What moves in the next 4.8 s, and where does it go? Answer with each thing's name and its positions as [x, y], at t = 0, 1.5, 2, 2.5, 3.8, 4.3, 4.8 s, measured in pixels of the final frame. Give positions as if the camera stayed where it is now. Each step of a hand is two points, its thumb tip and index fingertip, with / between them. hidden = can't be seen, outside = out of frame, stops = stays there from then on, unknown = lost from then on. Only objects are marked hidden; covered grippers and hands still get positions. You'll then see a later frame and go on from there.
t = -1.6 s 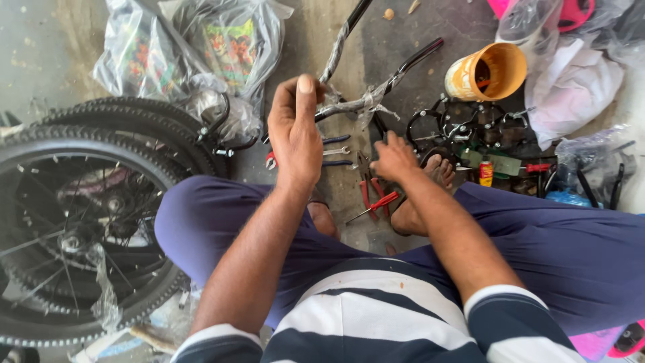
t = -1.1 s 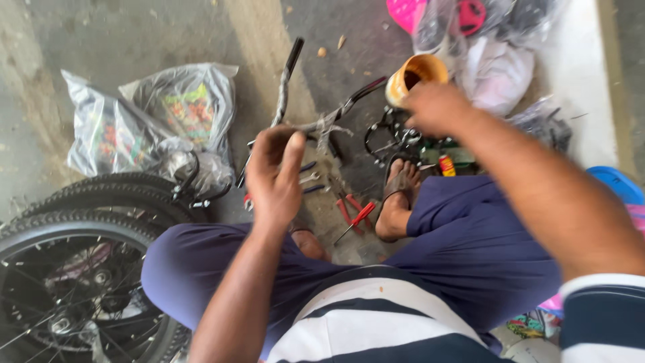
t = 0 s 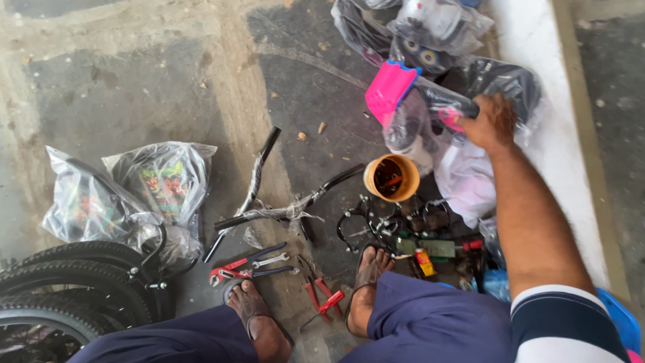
clear plastic bag with purple print: [443, 107] [305, 290] [332, 292] [304, 285] [310, 270] [307, 255] [295, 283]
left hand: [224, 304]/[212, 290] [274, 304]/[280, 296] [305, 310]/[302, 300] [293, 313]/[283, 309] [286, 280]/[281, 277] [291, 278]/[287, 276] [279, 264]/[276, 261]
right hand: [454, 120]/[473, 102] [327, 277]/[326, 270] [360, 276]/[349, 266] [327, 285]/[342, 271] [353, 226]/[368, 232] [298, 290]/[295, 286] [296, 337]/[300, 334]

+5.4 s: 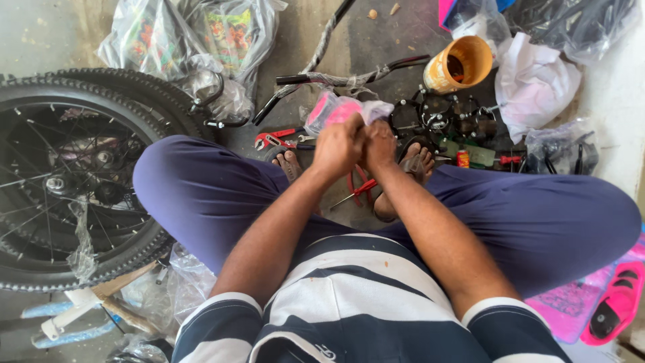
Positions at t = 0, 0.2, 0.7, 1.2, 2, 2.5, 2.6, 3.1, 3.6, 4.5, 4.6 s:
clear plastic bag with purple print: [345, 113] [350, 116] [372, 140] [370, 138] [369, 124] [381, 117] [388, 114] [384, 85] [378, 108] [360, 93] [360, 84]
pink and black training wheel: hidden hidden [365, 136] [381, 136] [389, 144] [384, 154] [383, 156] [378, 165] [381, 173] stops
pink and black training wheel: hidden hidden [330, 115] [342, 125] [369, 125] [390, 133] [397, 132] [364, 159] [332, 186] stops
left hand: [364, 131]/[359, 127] [376, 137]/[370, 134] [332, 104]/[312, 105] [340, 123]/[328, 118] [353, 129]/[349, 124] [377, 128]/[371, 123] [389, 128]/[383, 121] [392, 115]/[387, 108] [374, 92]/[380, 84] [350, 117]/[339, 82] [326, 97]/[327, 88]
right hand: [361, 141]/[368, 130] [364, 134]/[369, 125] [374, 154]/[382, 134] [402, 135]/[403, 133] [388, 148]/[396, 142] [396, 147]/[403, 146] [395, 148]/[403, 148] [395, 154]/[396, 147] [373, 149]/[374, 132] [378, 106]/[374, 97] [399, 90]/[400, 89]

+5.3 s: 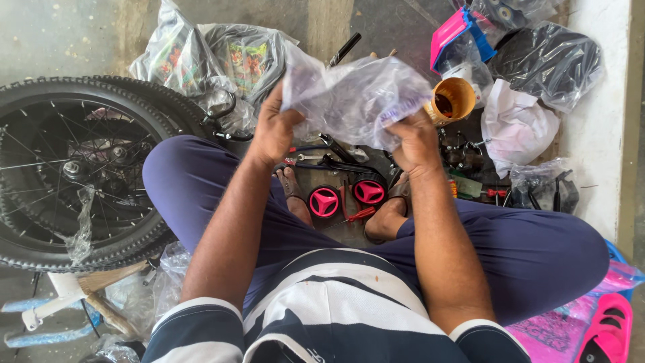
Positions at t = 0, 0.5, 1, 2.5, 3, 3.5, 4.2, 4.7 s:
clear plastic bag with purple print: [353, 99] [355, 101] [93, 187] [171, 300] hidden hidden hidden hidden
small clear plastic hardware packet: hidden hidden hidden [353, 162] [353, 125] [353, 126] [357, 121] [364, 126]
left hand: [299, 119]/[304, 77] [325, 120]/[310, 77] [72, 203]/[54, 188] unknown
right hand: [386, 122]/[392, 98] [378, 125]/[375, 113] [354, 129]/[354, 121] [359, 165]/[361, 160] [373, 133]/[377, 121] [369, 127]/[368, 123] [362, 123]/[366, 120] [367, 123]/[370, 121]

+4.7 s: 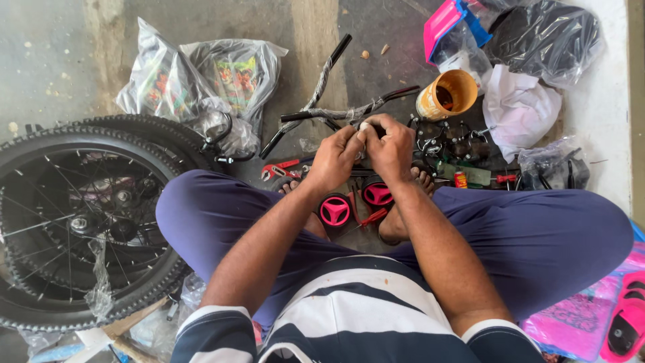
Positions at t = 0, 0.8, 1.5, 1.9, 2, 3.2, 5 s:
small clear plastic hardware packet: [363, 129] [347, 140] [354, 138] [354, 139] [354, 139] [346, 125] hidden
left hand: [363, 135]/[360, 145] [345, 125]/[355, 136] [350, 153]/[350, 122] [339, 148]/[346, 114] [338, 148]/[345, 113] [331, 129]/[323, 91] outside
right hand: [365, 125]/[368, 122] [355, 140]/[353, 132] [373, 126]/[350, 130] [383, 123]/[353, 127] [381, 123]/[351, 129] [370, 127]/[350, 132] [363, 185]/[372, 171]

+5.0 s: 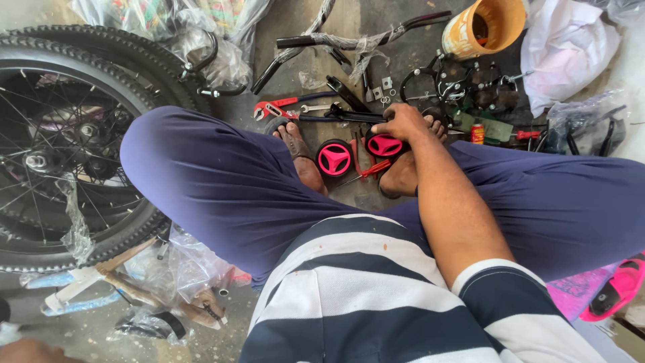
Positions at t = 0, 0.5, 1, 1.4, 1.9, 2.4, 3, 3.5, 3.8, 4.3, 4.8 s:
pink and black training wheel: [384, 144] [385, 148] [329, 64] [268, 40] [280, 40] [276, 76] [324, 99] [342, 108] [346, 115] [337, 97] [349, 108]
black training wheel bracket: [353, 117] [353, 117] [353, 117] [353, 117] [376, 118] [401, 120] [364, 126] [396, 123] [400, 129] [376, 123] [366, 123]
left hand: [19, 296]/outside [42, 279]/[4, 311] unknown
right hand: [376, 130]/[387, 115] [384, 156]/[387, 133] [346, 85]/[357, 68] [361, 66]/[361, 60] [360, 131]/[365, 111] [394, 105]/[385, 117] [359, 119]/[361, 140] [391, 92]/[389, 122] [394, 98]/[389, 126] [366, 121]/[366, 135] [360, 121]/[359, 136]

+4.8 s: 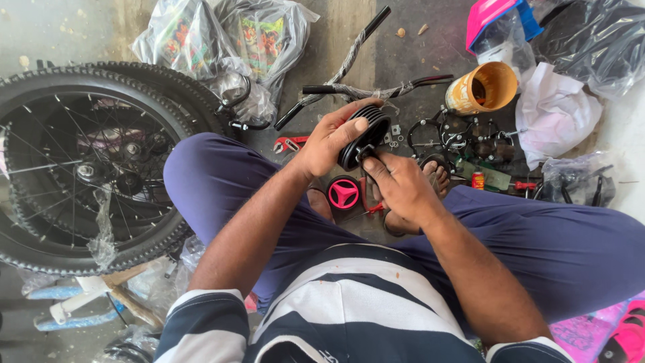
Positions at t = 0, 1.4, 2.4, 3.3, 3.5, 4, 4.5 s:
pink and black training wheel: [364, 137] [386, 132] [382, 131] [361, 143] [358, 144] [353, 125] [347, 119]
black training wheel bracket: [371, 163] [400, 183] [396, 181] [383, 149] [379, 146] [388, 143] [375, 163]
left hand: [362, 121]/[378, 102] [393, 147]/[378, 115] [361, 113]/[360, 95] [354, 110]/[376, 105] [353, 115]/[371, 104] [333, 103]/[363, 88] [320, 96]/[360, 82]
right hand: [366, 160]/[364, 174] [408, 132]/[389, 123] [371, 148]/[380, 122] [375, 148]/[384, 130] [373, 146]/[382, 130] [382, 146]/[389, 136] [366, 166]/[375, 146]

